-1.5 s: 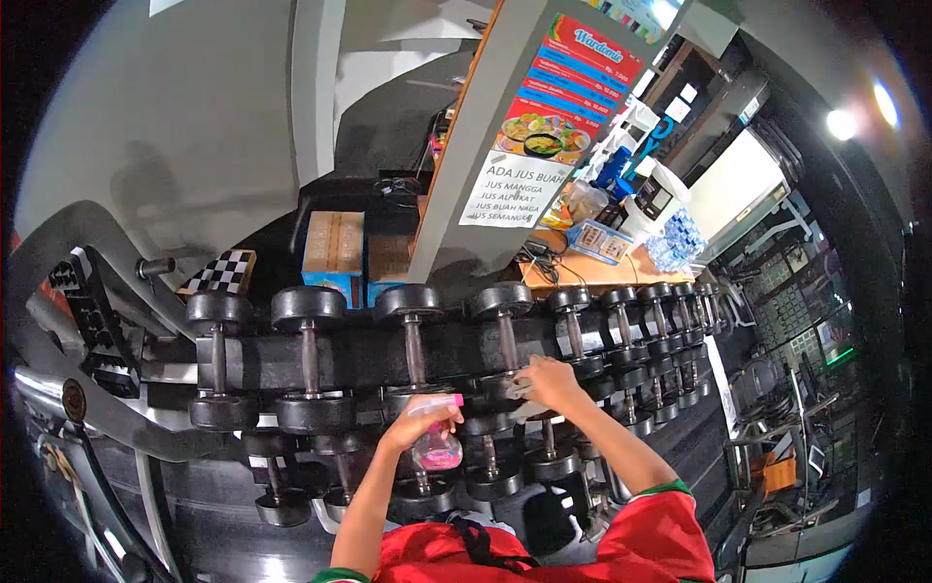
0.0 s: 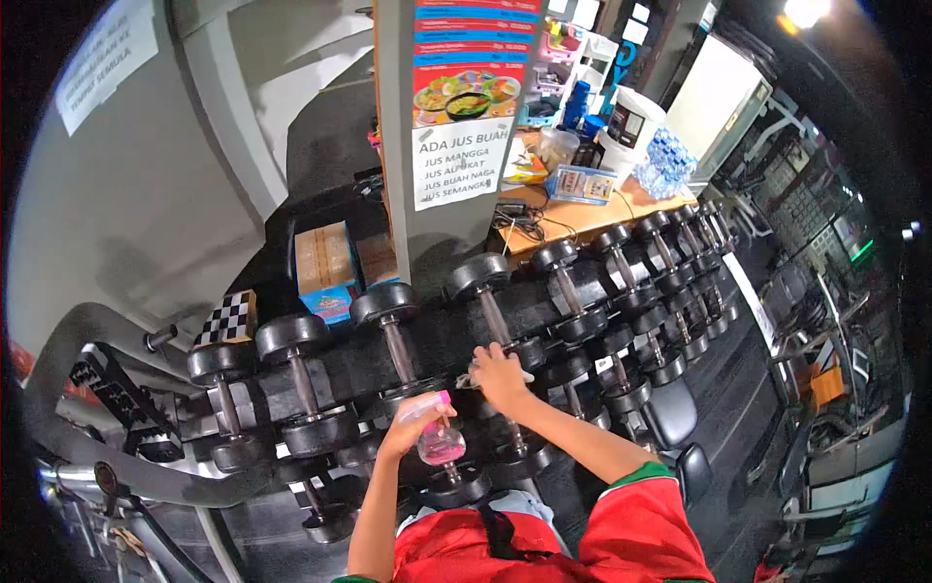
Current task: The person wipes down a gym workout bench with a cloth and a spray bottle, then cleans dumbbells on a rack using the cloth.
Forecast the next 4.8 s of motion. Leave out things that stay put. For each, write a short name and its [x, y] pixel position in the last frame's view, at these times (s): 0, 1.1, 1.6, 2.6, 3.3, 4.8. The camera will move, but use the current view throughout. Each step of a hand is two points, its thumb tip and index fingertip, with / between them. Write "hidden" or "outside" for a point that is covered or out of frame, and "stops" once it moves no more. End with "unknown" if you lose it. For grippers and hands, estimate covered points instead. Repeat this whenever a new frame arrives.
clear spray bottle with pink nozzle: [438, 433] [473, 419] [475, 420] [469, 418] [463, 397] [473, 372]
gray cleaning cloth: [486, 379] [505, 396] [547, 370] [532, 384] [554, 360] [511, 332]
left hand: [444, 407]/[449, 412] [473, 378]/[472, 393] [474, 378]/[473, 392] [477, 379]/[474, 392] [470, 355]/[478, 366] [485, 365]/[476, 357]
right hand: [483, 378]/[478, 373] [493, 393]/[499, 386] [543, 366]/[529, 366] [534, 374]/[532, 368] [553, 335]/[555, 327] [513, 339]/[511, 331]

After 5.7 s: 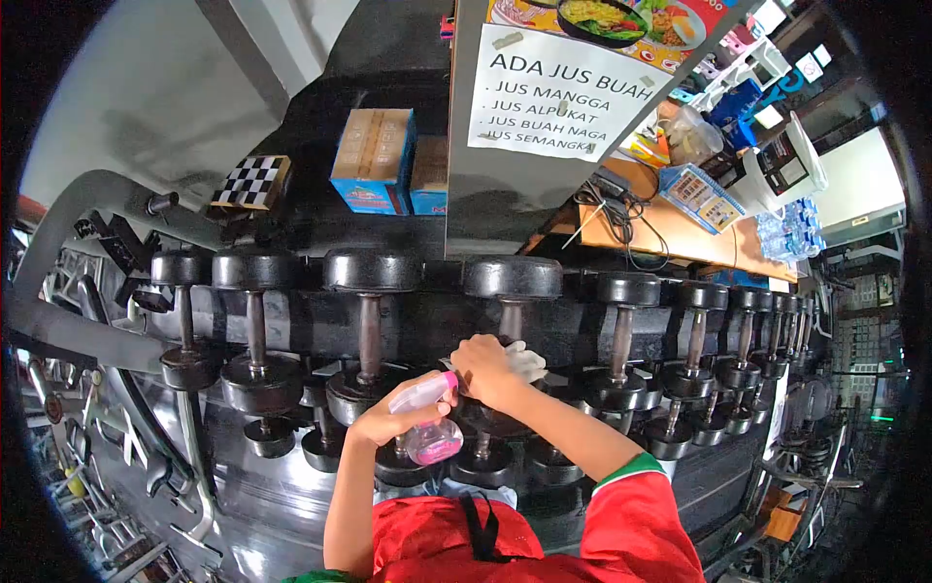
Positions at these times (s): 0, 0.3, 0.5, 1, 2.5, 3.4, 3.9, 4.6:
gray cleaning cloth: [520, 363] [496, 380] [551, 372] [558, 355] [499, 366] [537, 336] [514, 335] [490, 343]
left hand: [451, 412]/[453, 400] [454, 412]/[452, 404] [454, 414]/[457, 407] [492, 366]/[487, 373] [454, 381]/[461, 374] [454, 380]/[458, 377] [453, 379]/[462, 368] [456, 372]/[468, 357]
right hand: [462, 377]/[470, 370] [497, 394]/[509, 380] [546, 387]/[561, 373] [549, 356]/[557, 347] [500, 374]/[501, 349] [530, 326]/[540, 324] [510, 345]/[520, 321] [498, 354]/[496, 339]

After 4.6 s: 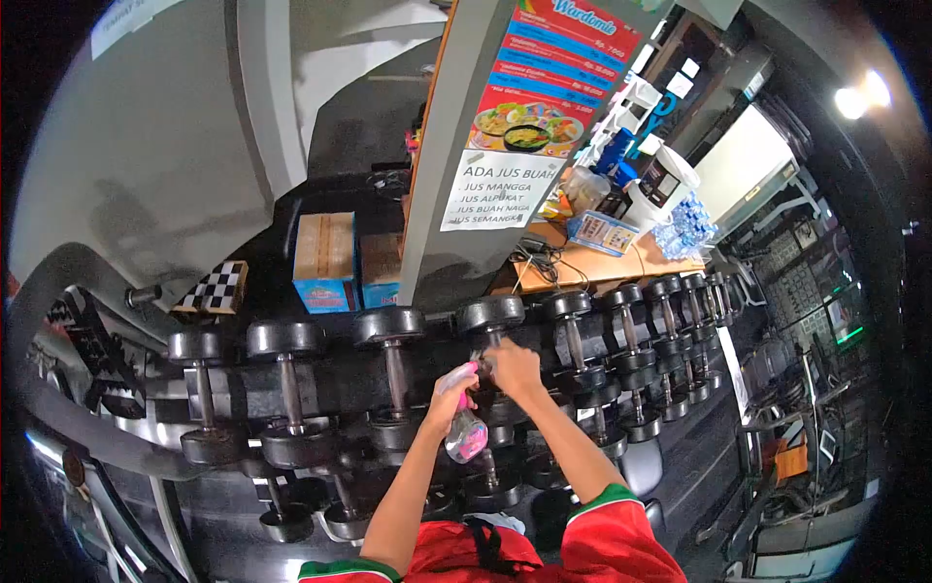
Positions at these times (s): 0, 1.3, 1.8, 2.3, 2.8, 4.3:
gray cleaning cloth: [486, 361] [496, 356] [447, 351] [451, 351] [507, 331] [521, 340]
left hand: [475, 378]/[477, 370] [442, 375]/[447, 379] [451, 379]/[455, 385] [452, 379]/[456, 382] [451, 372]/[455, 376] [447, 374]/[449, 377]
right hand: [495, 367]/[490, 357] [502, 343]/[502, 333] [469, 332]/[456, 332] [470, 334]/[459, 342] [525, 301]/[519, 305] [519, 335]/[529, 327]

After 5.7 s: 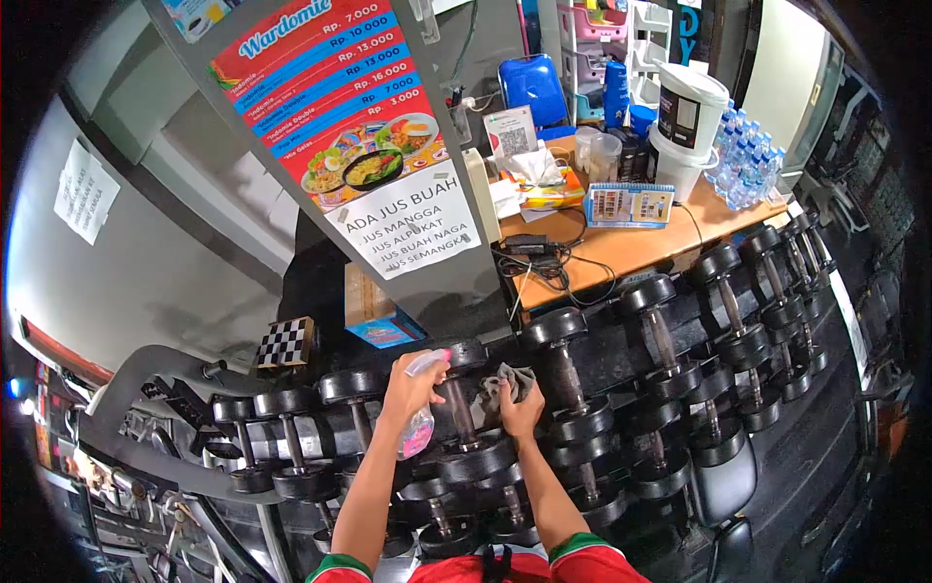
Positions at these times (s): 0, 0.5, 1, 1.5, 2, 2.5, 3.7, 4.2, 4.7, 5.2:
clear spray bottle with pink nozzle: [418, 415] [410, 408] [414, 406] [390, 414] [370, 414] [350, 417] [359, 395] [383, 378] [382, 366] [385, 363]
gray cleaning cloth: [502, 391] [488, 359] [467, 352] [458, 345] [426, 361] [435, 364] [429, 355] [457, 320] [432, 334] [441, 336]
left hand: [445, 363]/[448, 367] [419, 364]/[425, 369] [420, 366]/[428, 364] [389, 377]/[396, 381] [371, 389]/[378, 393] [353, 401]/[355, 403] [366, 381]/[367, 382] [385, 338]/[396, 343] [390, 336]/[399, 343] [394, 335]/[403, 344]
right hand: [503, 380]/[516, 373] [486, 346]/[487, 338] [470, 353]/[468, 338] [461, 348]/[463, 334] [429, 369]/[420, 351] [403, 380]/[397, 375] [423, 348]/[423, 335] [436, 325]/[456, 316] [426, 346]/[425, 339] [440, 346]/[447, 338]

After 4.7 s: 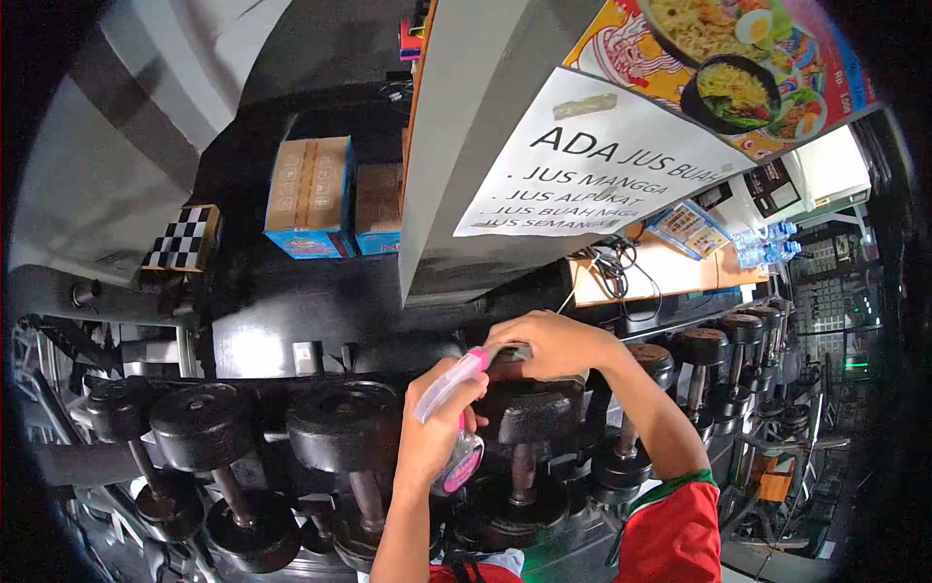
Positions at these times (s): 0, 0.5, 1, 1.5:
gray cleaning cloth: [513, 354] [497, 342] [568, 351] [568, 363]
right hand: [502, 375]/[493, 356] [499, 361]/[503, 344] [559, 375]/[558, 363] [562, 394]/[561, 372]

